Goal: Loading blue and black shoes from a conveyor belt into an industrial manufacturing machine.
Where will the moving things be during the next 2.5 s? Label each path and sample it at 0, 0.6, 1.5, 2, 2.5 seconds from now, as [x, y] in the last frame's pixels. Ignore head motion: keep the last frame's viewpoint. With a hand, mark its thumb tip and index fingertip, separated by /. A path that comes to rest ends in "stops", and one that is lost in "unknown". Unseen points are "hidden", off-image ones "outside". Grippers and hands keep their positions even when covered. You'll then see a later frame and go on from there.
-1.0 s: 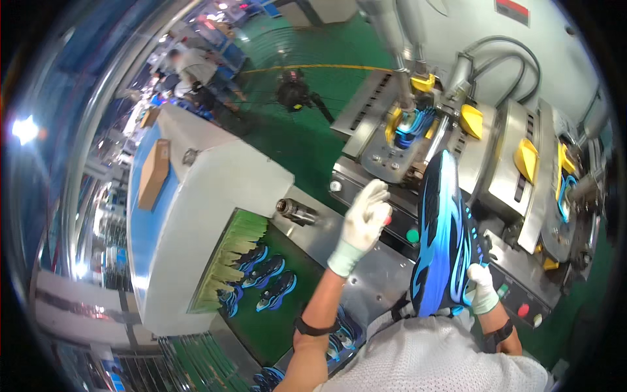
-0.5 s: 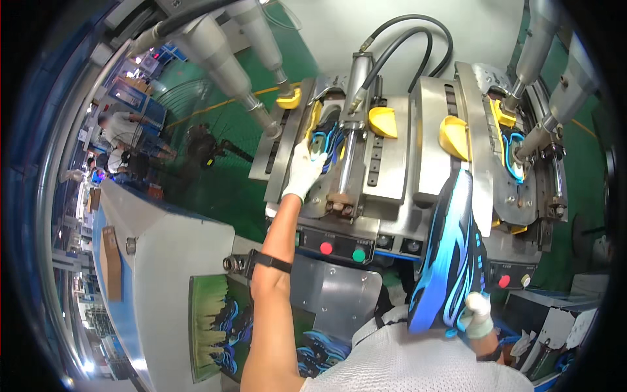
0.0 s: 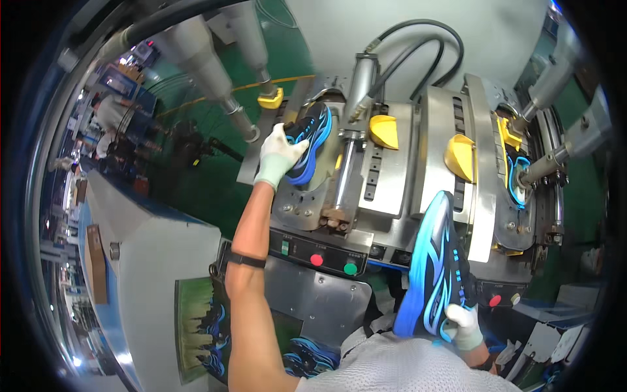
blue and black shoe: [435, 269] [314, 157] [342, 143] [355, 129] [315, 155]
blue and black shoe: [308, 142] [291, 327] [305, 331] [305, 332] [305, 336]
left hand: [305, 145]/[283, 130] [303, 333]/[287, 331] [331, 338]/[312, 340] [330, 334]/[310, 339] [330, 332]/[311, 337]
right hand: [445, 310]/[444, 284] [305, 145]/[303, 146] [324, 138]/[333, 134] [325, 114]/[337, 110] [351, 277]/[342, 250]

